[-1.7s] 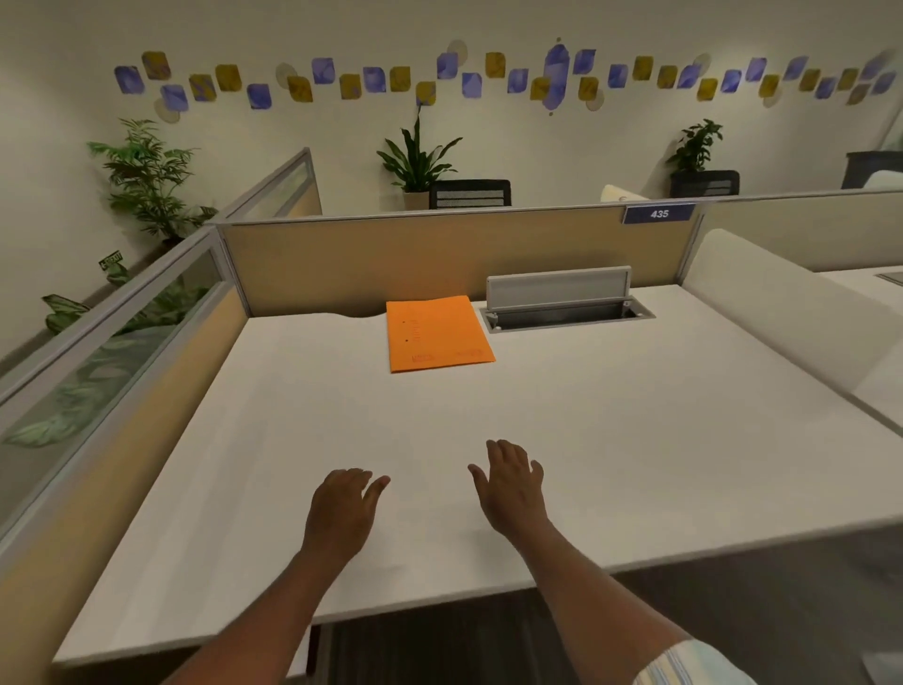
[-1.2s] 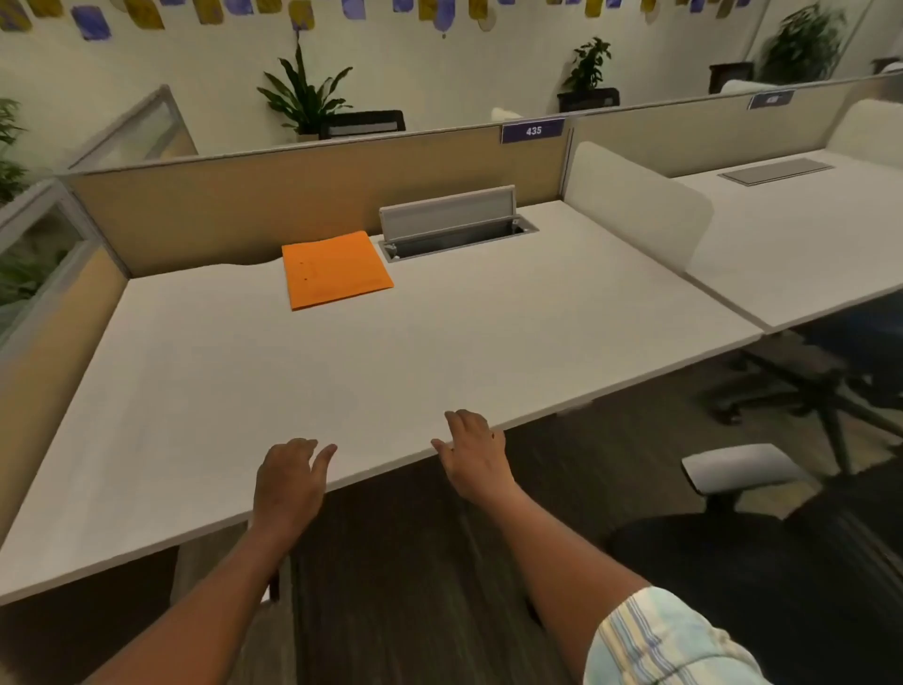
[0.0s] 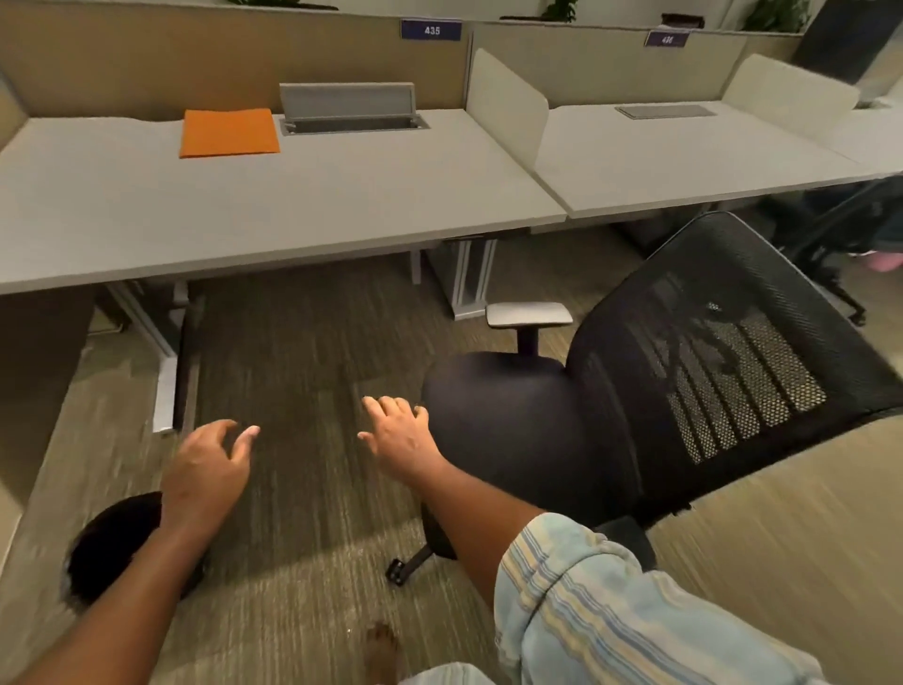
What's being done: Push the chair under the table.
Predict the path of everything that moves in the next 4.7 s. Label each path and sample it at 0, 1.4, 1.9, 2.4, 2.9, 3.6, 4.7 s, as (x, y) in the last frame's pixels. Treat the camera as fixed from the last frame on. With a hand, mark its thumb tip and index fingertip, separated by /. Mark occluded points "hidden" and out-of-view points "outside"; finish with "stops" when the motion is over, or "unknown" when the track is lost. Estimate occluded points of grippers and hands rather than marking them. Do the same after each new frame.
black mesh-back office chair: (607, 417) (749, 441) (735, 423) (707, 420) (666, 422) (583, 430) (552, 435)
left hand: (251, 431)/(232, 430) (898, 449)/(798, 405) (840, 415)/(824, 363) (822, 421)/(793, 375) (750, 425)/(729, 379) (506, 531)/(478, 569) (472, 511)/(412, 589)
right hand: (361, 432)/(370, 398) (801, 329)/(769, 307) (817, 323)/(784, 284) (766, 313)/(731, 295) (720, 323)/(688, 303) (674, 340)/(644, 316) (652, 357)/(619, 339)

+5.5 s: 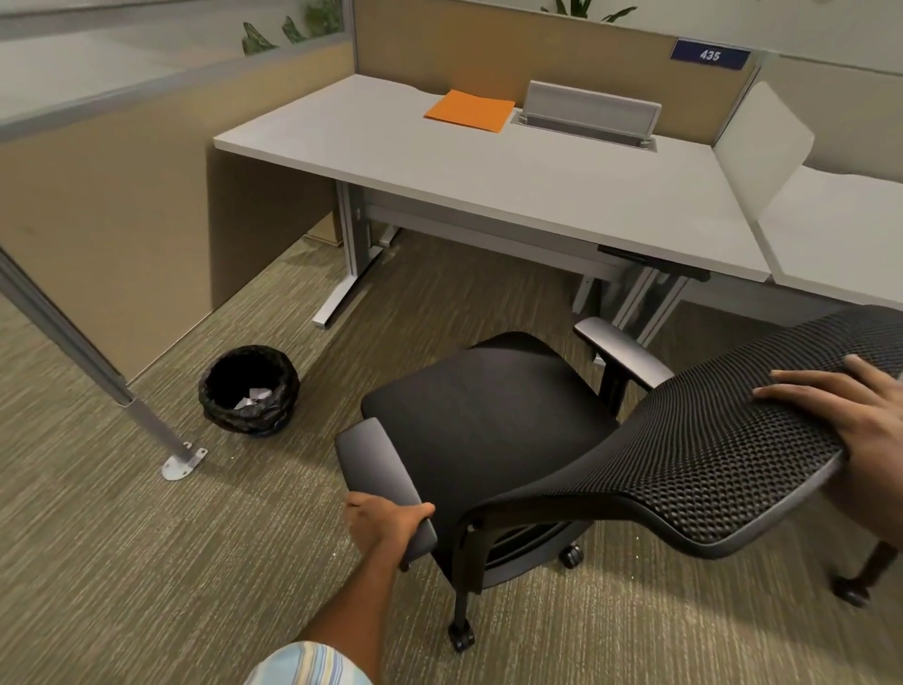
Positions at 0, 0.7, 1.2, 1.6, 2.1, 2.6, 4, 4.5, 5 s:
black mesh-back office chair: (571, 459) (523, 469) (464, 452) (415, 428) (394, 402) (389, 334) (420, 187) (407, 173) (429, 151)
left hand: (436, 508)/(360, 498) (489, 386)/(490, 402) (463, 410)/(438, 338) (387, 360)/(386, 318) (336, 324)/(338, 297) (335, 263)/(339, 249) (380, 132)/(383, 133) (388, 121)/(387, 126) (393, 92)/(399, 120)
right hand: (783, 451)/(756, 400) (673, 436)/(662, 388) (521, 390)/(521, 329) (436, 378)/(491, 301) (488, 364)/(544, 333) (456, 298)/(515, 303) (446, 155)/(496, 179) (451, 145)/(496, 166) (455, 135)/(500, 155)

